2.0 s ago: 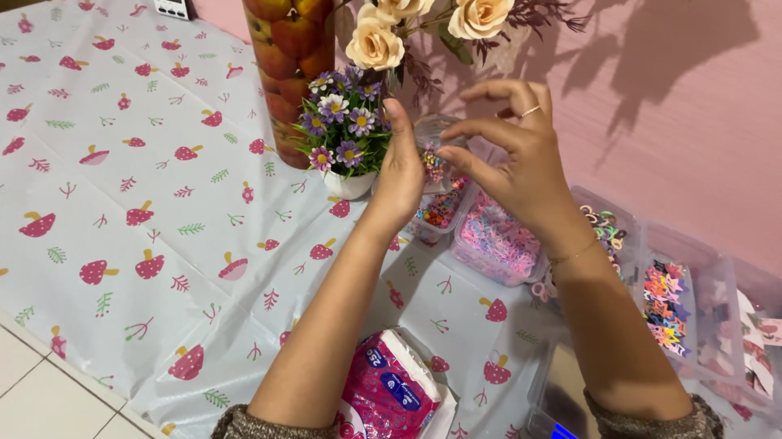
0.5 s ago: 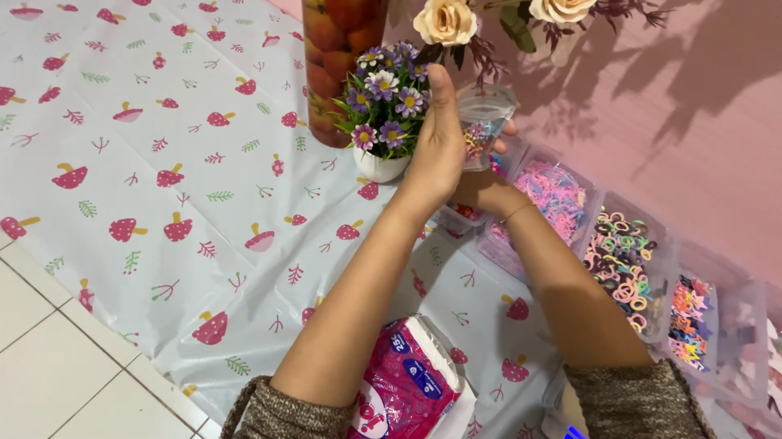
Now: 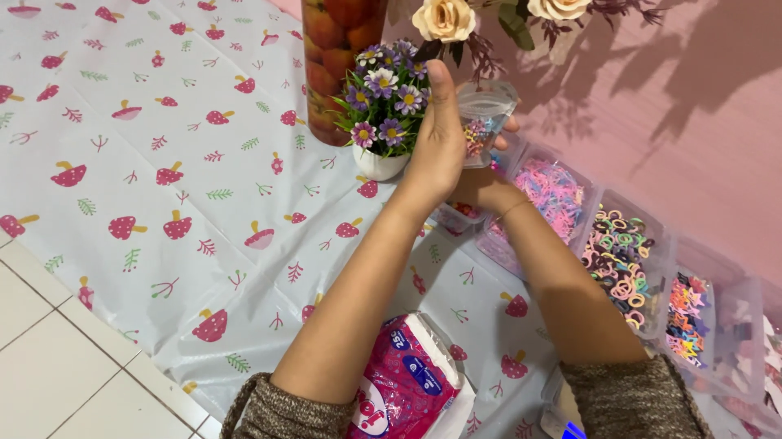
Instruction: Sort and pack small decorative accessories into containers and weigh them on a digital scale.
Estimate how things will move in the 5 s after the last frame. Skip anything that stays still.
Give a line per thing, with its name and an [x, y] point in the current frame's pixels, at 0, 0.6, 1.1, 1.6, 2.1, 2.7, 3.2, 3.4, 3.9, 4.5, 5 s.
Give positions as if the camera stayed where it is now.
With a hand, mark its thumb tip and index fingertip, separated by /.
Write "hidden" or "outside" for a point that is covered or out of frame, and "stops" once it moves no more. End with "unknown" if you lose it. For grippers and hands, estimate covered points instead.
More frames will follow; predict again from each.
clear zip pouch of small colorful clips: [483, 122] [484, 123] [481, 120] [492, 134] [530, 162] [648, 232] [719, 427] outside outside outside outside
left hand: [433, 72]/[510, 101] [433, 71]/[509, 101] [430, 69]/[509, 95] [458, 82]/[500, 83] [481, 97]/[517, 95] [608, 174]/[680, 206] [731, 412]/[756, 422] outside/[734, 434] outside outside outside
right hand: [439, 188]/[436, 184] [426, 181]/[423, 178] [443, 178]/[439, 173] [515, 111]/[520, 91] [542, 127]/[556, 118] [619, 240]/[630, 222] [700, 421]/[716, 417] outside outside outside outside

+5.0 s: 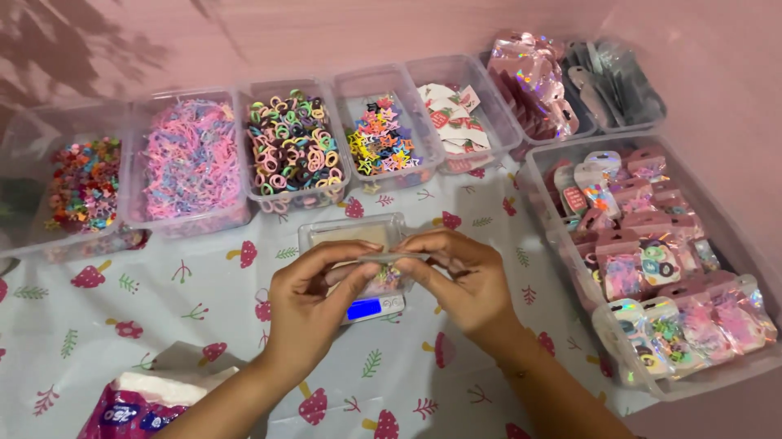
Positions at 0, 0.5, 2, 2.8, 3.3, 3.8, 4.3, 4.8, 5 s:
clear zip pouch of small colorful clips: [382, 273] [385, 273] [749, 207] hidden hidden hidden hidden hidden hidden
silver holographic zip pouch: hidden hidden hidden hidden hidden hidden [605, 69] [495, 63] [400, 58]
left hand: [373, 273]/[371, 254] [370, 268]/[373, 259] [357, 259]/[339, 232] [354, 265]/[339, 239] [358, 275]/[353, 253] [364, 281]/[361, 258] [372, 287]/[370, 264] [375, 272]/[373, 253] [361, 158]/[339, 124]
right hand: [402, 266]/[401, 255] [401, 263]/[399, 252] outside/[777, 203] [700, 201]/[684, 189] [588, 157]/[579, 133] [575, 154]/[567, 135] [599, 107]/[602, 90] [525, 74]/[537, 47] [440, 69]/[457, 30]

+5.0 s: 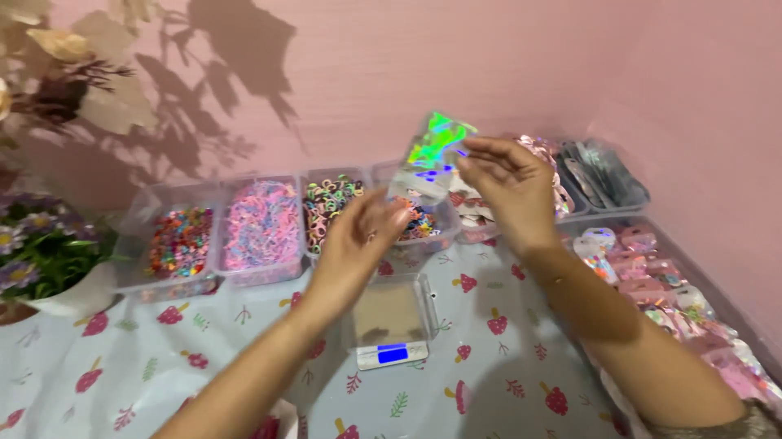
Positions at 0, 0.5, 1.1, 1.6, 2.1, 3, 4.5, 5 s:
silver holographic zip pouch: [431, 156] [390, 197] [371, 247] [391, 237] [380, 242] [368, 249] [347, 243] [351, 244]
left hand: [406, 221]/[386, 198] [373, 228]/[371, 213] [374, 249]/[360, 248] [406, 260]/[403, 196] [404, 263]/[391, 193] [346, 230]/[373, 269] [328, 208]/[367, 256] [340, 210]/[374, 255]
right hand: [459, 164]/[470, 140] [381, 234]/[392, 205] [389, 245]/[377, 235] [411, 240]/[407, 213] [409, 238]/[393, 225] [368, 270]/[366, 266] [464, 218]/[470, 202] [466, 215]/[469, 203]

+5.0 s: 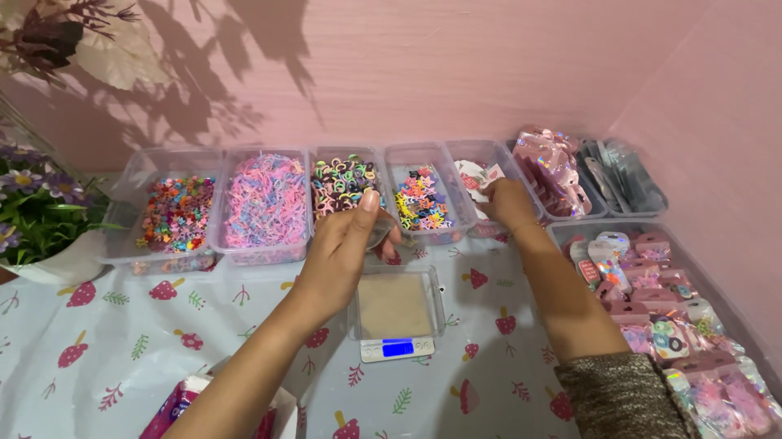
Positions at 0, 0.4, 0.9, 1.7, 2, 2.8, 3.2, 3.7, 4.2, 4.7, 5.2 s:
silver holographic zip pouch: [381, 233] [377, 228] [381, 228] [378, 224] [383, 228] [366, 218] [362, 222] [358, 229] [357, 240] [350, 235] [351, 223]
small white printed card: hidden hidden hidden hidden [491, 197] [478, 147] [390, 192] [362, 213] [358, 235] hidden hidden
left hand: [374, 196]/[403, 247] [368, 190]/[400, 242] [373, 189]/[404, 241] [366, 187]/[400, 240] [372, 192]/[404, 244] [341, 174]/[392, 220] [308, 181]/[391, 213] [300, 181]/[393, 217] [301, 175]/[394, 243] [296, 177]/[391, 233] [305, 186]/[379, 225]
right hand: [480, 207]/[484, 196] [502, 187]/[501, 177] [507, 195]/[503, 176] [492, 188]/[493, 197] [480, 212]/[485, 200] [497, 151]/[489, 146] [400, 187]/[389, 182] [384, 207]/[358, 195] [390, 220]/[355, 215] [358, 242]/[366, 224] [397, 189]/[390, 183]

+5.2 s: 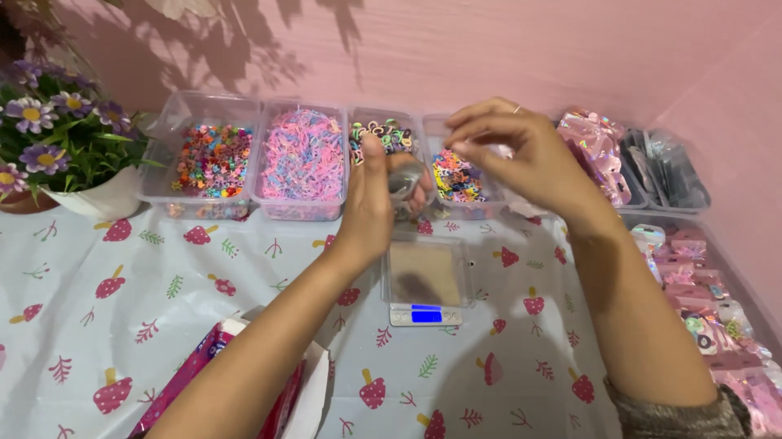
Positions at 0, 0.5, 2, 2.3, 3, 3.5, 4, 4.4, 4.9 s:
silver holographic zip pouch: [407, 188] [381, 177] [395, 200] [396, 204] [399, 208] [384, 191] stops
blue star hair clip: hidden hidden [401, 170] [397, 186] [388, 190] [383, 192] stops
left hand: [368, 143]/[431, 194] [337, 145]/[408, 179] [359, 153]/[421, 173] [359, 154]/[422, 179] [365, 163]/[417, 188] [341, 153]/[414, 186] [339, 151]/[409, 185] [343, 151]/[410, 186] [341, 151]/[412, 176]
right hand: [453, 158]/[446, 151] [441, 190]/[445, 179] [410, 175]/[398, 166] [410, 181]/[393, 176] [418, 206]/[405, 200] [472, 177]/[462, 174] [462, 194]/[460, 184] [454, 206]/[449, 193] [460, 181]/[458, 173]

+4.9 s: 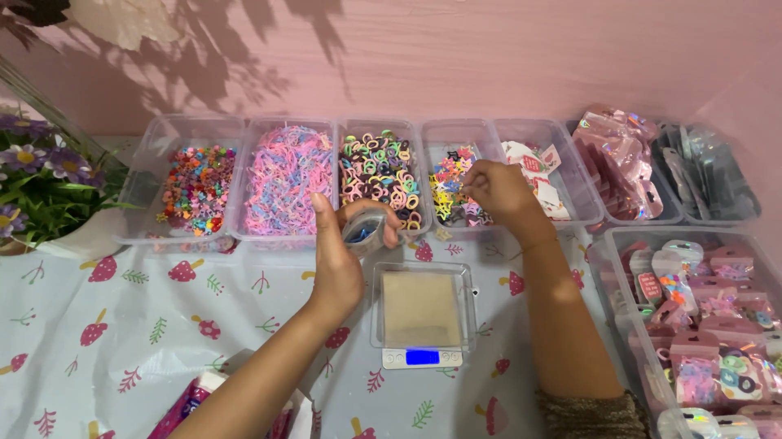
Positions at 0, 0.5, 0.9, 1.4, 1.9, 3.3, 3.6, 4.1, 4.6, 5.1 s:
silver holographic zip pouch: [364, 232] [366, 232] [366, 234] [366, 234] [366, 233] [369, 234] [377, 236] [390, 250] stops
light blue star hair clip: hidden hidden hidden hidden hidden [471, 171] [419, 191] [380, 232] [381, 241] [384, 254]
left hand: [314, 198]/[401, 215] [314, 199]/[400, 219] [316, 198]/[398, 226] [314, 197]/[403, 220] [315, 198]/[400, 225] [316, 197]/[403, 223] [324, 198]/[409, 225] [340, 196]/[424, 214] [336, 190]/[415, 214] [343, 193]/[424, 218]
right hand: [467, 194]/[466, 186] [475, 166]/[472, 152] [487, 158]/[479, 147] [484, 198]/[480, 195] [481, 195]/[475, 194] [475, 186]/[466, 177] [427, 194]/[417, 176] [400, 231]/[389, 226] [402, 243]/[395, 246] [401, 252]/[392, 242]

